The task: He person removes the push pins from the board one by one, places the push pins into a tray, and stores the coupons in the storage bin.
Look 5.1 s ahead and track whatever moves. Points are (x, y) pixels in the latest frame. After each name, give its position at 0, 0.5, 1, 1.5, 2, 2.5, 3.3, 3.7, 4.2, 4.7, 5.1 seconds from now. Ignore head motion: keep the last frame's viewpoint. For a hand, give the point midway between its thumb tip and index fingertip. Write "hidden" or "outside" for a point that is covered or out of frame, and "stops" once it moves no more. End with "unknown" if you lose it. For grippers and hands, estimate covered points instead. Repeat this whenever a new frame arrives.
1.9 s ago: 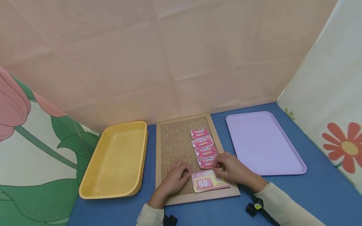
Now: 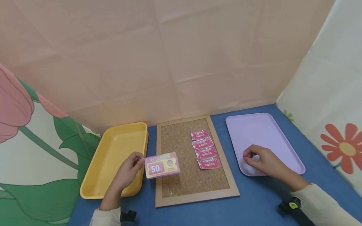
large pink and yellow 50 coupon: (162, 165) (136, 159) (125, 159) (123, 167) (129, 168) stops
left hand: (150, 159) (124, 159) (112, 165) (110, 170) (111, 165) (142, 156) (198, 157) (202, 158) (203, 160) stops
right hand: (251, 159) (263, 155) (265, 156) (265, 158) (262, 156) (248, 157) (222, 156) (218, 156) stops

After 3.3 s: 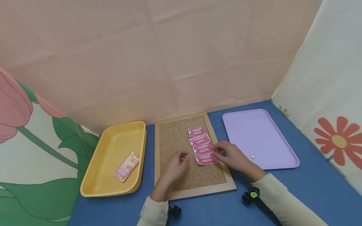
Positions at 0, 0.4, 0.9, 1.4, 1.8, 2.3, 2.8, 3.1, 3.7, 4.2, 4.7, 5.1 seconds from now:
left hand: (195, 154) (200, 154) (201, 156) stops

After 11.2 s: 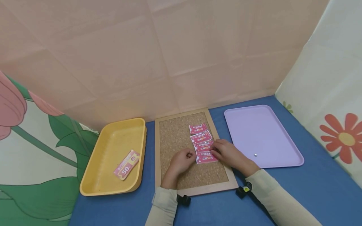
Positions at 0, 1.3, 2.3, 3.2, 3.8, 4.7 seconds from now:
small dark pink coupon: (208, 158) (208, 158) (208, 158) (208, 157) (208, 157) (188, 158)
small silver push pin: hidden hidden hidden (211, 149) (212, 149) (224, 154)
right hand: (217, 152) (217, 152) (217, 151) (217, 151) (217, 151) (230, 154)

